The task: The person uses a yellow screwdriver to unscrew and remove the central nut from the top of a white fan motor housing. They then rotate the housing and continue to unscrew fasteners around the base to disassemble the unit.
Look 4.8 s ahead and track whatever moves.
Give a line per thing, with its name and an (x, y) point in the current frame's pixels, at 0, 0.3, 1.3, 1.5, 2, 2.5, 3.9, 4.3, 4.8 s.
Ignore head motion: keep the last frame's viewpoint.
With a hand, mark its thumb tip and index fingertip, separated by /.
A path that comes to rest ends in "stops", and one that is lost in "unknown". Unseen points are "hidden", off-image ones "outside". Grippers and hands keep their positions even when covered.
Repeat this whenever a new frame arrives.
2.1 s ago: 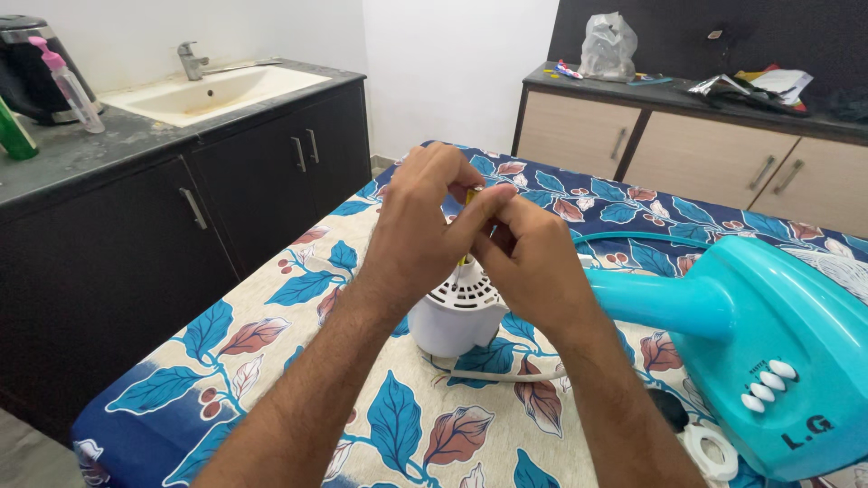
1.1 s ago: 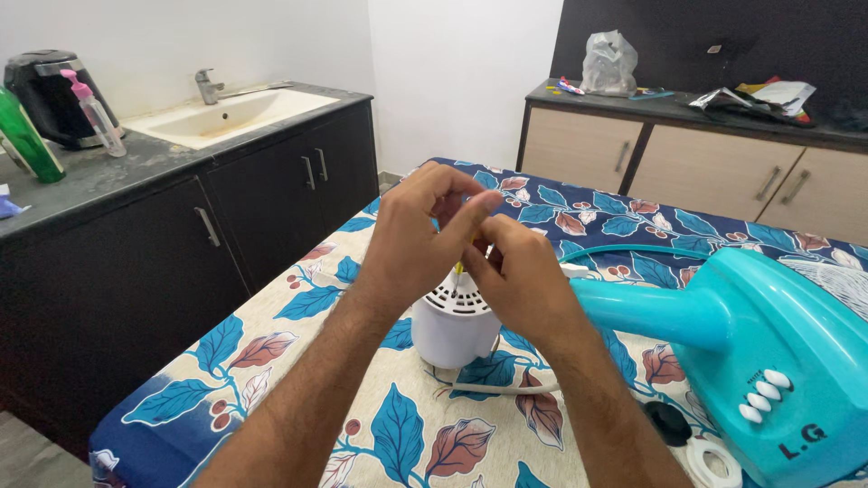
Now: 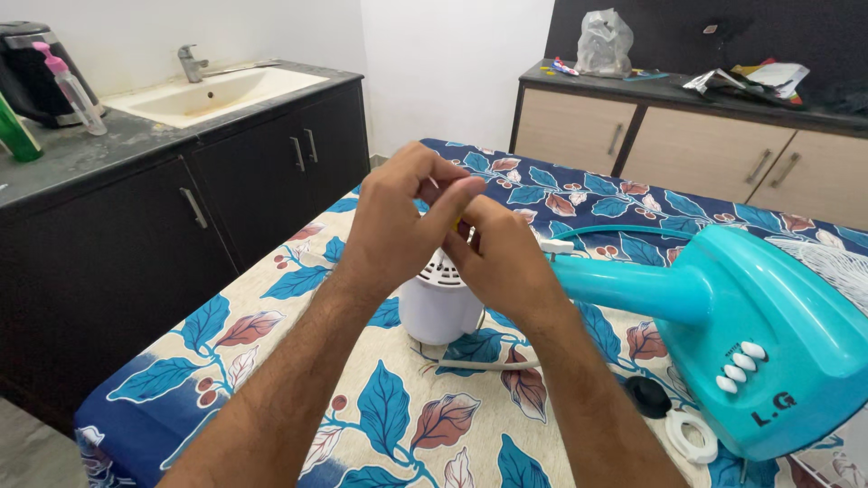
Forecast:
yellow screwdriver: (460, 228) (455, 225) (448, 214) (459, 226) (528, 209) (530, 213) (519, 227) stops
left hand: (481, 184)/(467, 181) (471, 180)/(465, 177) (485, 196)/(444, 185) (470, 191)/(471, 192) (446, 261)/(452, 251) (440, 264)/(438, 264) (449, 247)/(432, 245) (451, 256)/(437, 254) (447, 260)/(433, 248)
right hand: (442, 231)/(446, 221) (441, 232)/(446, 229) (439, 245)/(444, 243) (444, 247)/(449, 252) (490, 218)/(504, 217) (495, 222)/(508, 224) (486, 242)/(504, 238) stops

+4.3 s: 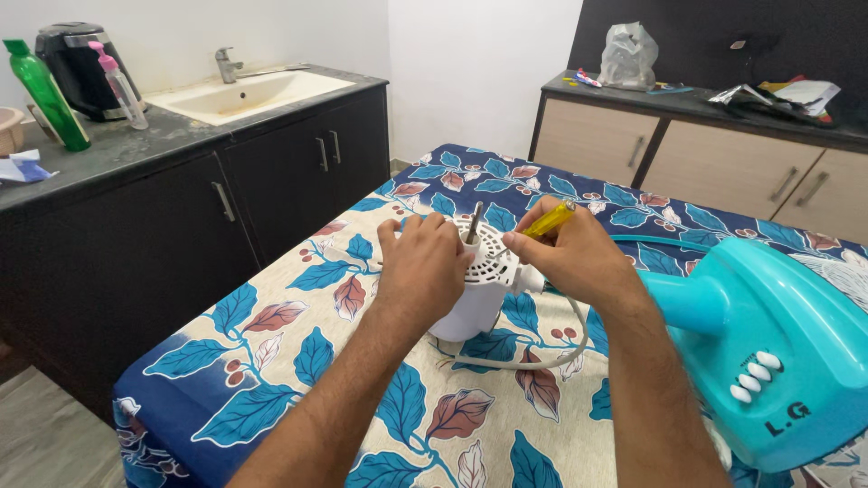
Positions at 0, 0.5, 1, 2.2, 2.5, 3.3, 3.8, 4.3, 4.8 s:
yellow screwdriver: (537, 229) (536, 233) (538, 232) (543, 231) (555, 219) (528, 208) (531, 206) (510, 198) (509, 211)
left hand: (470, 256)/(456, 253) (465, 260)/(452, 248) (450, 264)/(451, 249) (375, 290)/(375, 288) (446, 246)/(435, 226) (521, 180)/(533, 160) (528, 183)/(546, 170) (552, 180)/(531, 173) (527, 177)/(534, 169)
right hand: (503, 242)/(519, 241) (504, 244)/(519, 242) (505, 246)/(519, 245) (518, 246)/(519, 235) (523, 222)/(537, 223) (519, 214)/(519, 223) (518, 219)/(516, 228) (505, 224)/(503, 226) (496, 222)/(501, 228)

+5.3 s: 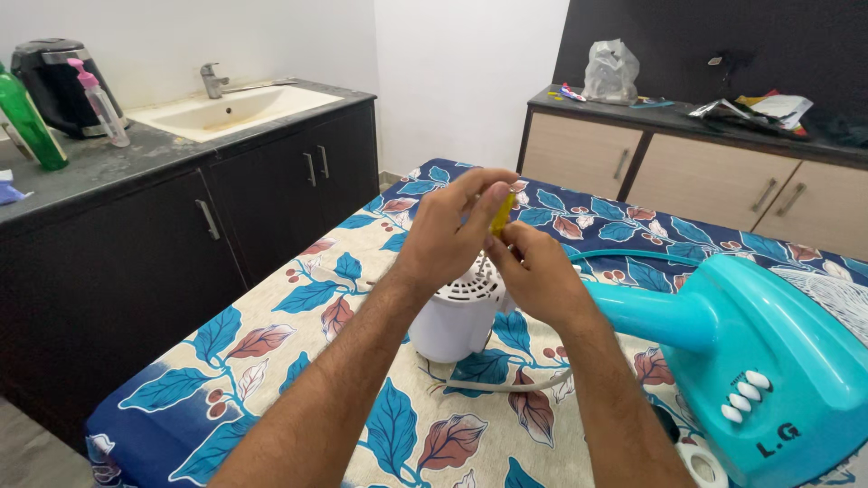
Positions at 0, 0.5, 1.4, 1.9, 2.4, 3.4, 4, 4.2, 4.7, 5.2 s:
yellow screwdriver: (496, 225) (488, 220) (493, 231) (494, 235) (495, 236) (502, 233) (497, 225) (500, 220) (527, 235) (542, 247)
left hand: (510, 194)/(509, 187) (497, 200)/(496, 170) (515, 199)/(503, 181) (515, 198)/(514, 172) (520, 201)/(508, 187) (516, 208)/(521, 187) (526, 208)/(505, 190) (519, 212)/(505, 200) (483, 223)/(470, 244) (478, 234)/(471, 254)
right hand: (488, 240)/(492, 250) (483, 242)/(484, 253) (479, 251)/(484, 245) (483, 245)/(479, 242) (483, 251)/(482, 231) (486, 242)/(476, 234) (485, 247)/(476, 237) (486, 246)/(478, 232) (503, 244)/(509, 242) (514, 251)/(518, 252)

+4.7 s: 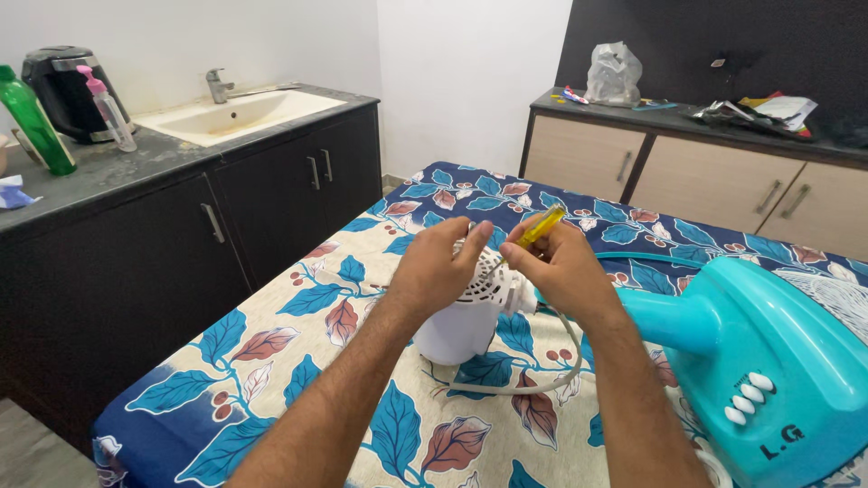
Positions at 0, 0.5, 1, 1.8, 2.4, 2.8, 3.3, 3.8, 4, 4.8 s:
yellow screwdriver: (528, 239) (543, 251) (534, 244) (533, 265) (524, 272) (544, 205) (529, 248) (532, 268) (534, 267) (540, 271)
left hand: (484, 227)/(472, 248) (479, 238)/(472, 258) (478, 240)/(469, 262) (477, 242)/(467, 249) (477, 244)/(464, 251) (478, 246)/(465, 256) (477, 245)/(465, 258) (480, 252)/(469, 260) (472, 279)/(478, 261) (468, 275)/(473, 270)
right hand: (504, 248)/(510, 246) (515, 255)/(519, 256) (504, 261)/(512, 263) (528, 250)/(533, 274) (519, 246)/(533, 272) (557, 179)/(538, 222) (512, 243)/(533, 246) (524, 253)/(535, 265) (524, 250)/(538, 265) (528, 281)/(546, 274)

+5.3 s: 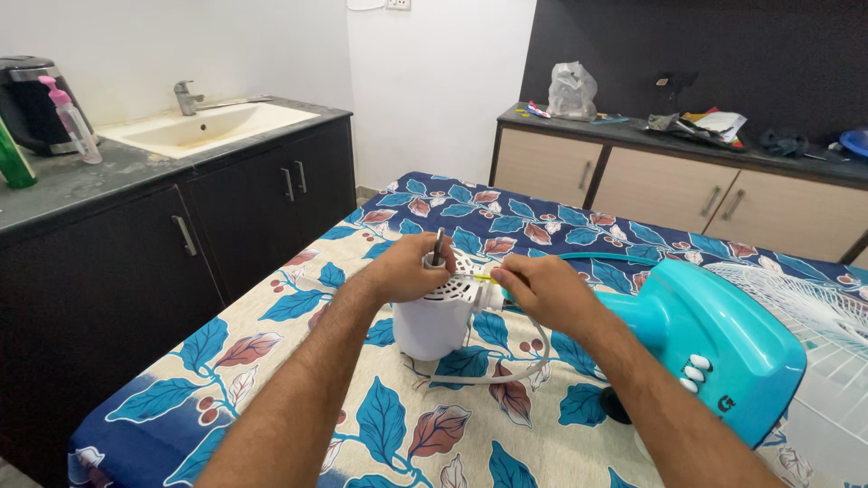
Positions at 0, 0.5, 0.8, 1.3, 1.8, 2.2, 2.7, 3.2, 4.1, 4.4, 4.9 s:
yellow screwdriver: (494, 279) (504, 258) (490, 250) (504, 267) (503, 281) (514, 261) (501, 235) (486, 242) (477, 229) (465, 227) (468, 229)
left hand: (442, 276)/(452, 273) (450, 283)/(452, 274) (445, 282)/(451, 273) (445, 280)/(453, 274) (445, 281)/(455, 274) (453, 290)/(457, 272) (453, 284)/(461, 267) (454, 287)/(460, 268) (454, 234)/(462, 203) (473, 185)/(482, 175) (483, 201)/(478, 196)
right hand: (494, 274)/(500, 280) (495, 266)/(507, 260) (490, 264)/(499, 252) (500, 274)/(511, 267) (496, 293)/(514, 279) (513, 266)/(520, 259) (509, 220)/(509, 223) (487, 231)/(488, 232) (469, 217)/(470, 218) (458, 219)/(471, 231) (460, 239)/(463, 241)

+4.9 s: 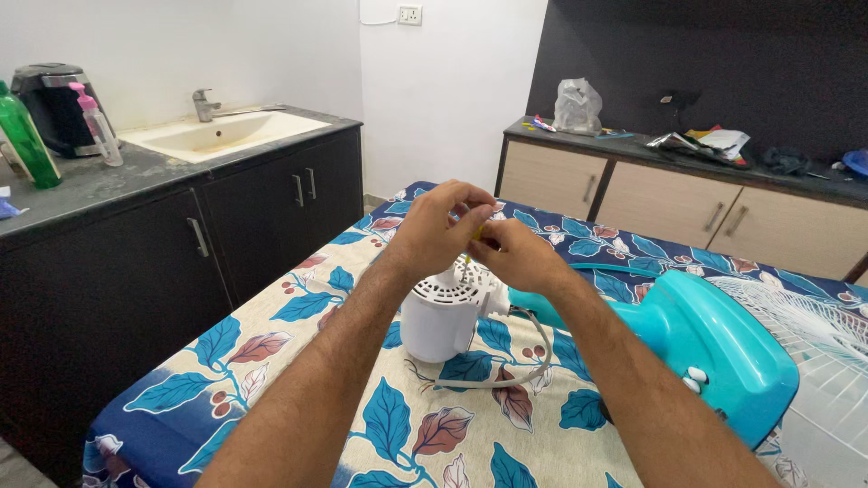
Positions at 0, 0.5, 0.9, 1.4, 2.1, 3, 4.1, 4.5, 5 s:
yellow screwdriver: (475, 237) (475, 242) (476, 240) (474, 243) (474, 234) (485, 236) (513, 255) (498, 261) (508, 273)
left hand: (490, 211)/(485, 206) (491, 210)/(494, 201) (491, 211)/(494, 202) (496, 209)/(487, 205) (496, 215)/(476, 212) (502, 230)/(480, 225) (476, 311)/(451, 258) stops
right hand: (467, 247)/(469, 249) (467, 243)/(474, 254) (469, 244)/(474, 255) (464, 251)/(472, 253) (465, 259)/(466, 259) (471, 259)/(474, 265) (503, 256)/(509, 260) (494, 257)/(515, 258) (512, 276)/(519, 276)

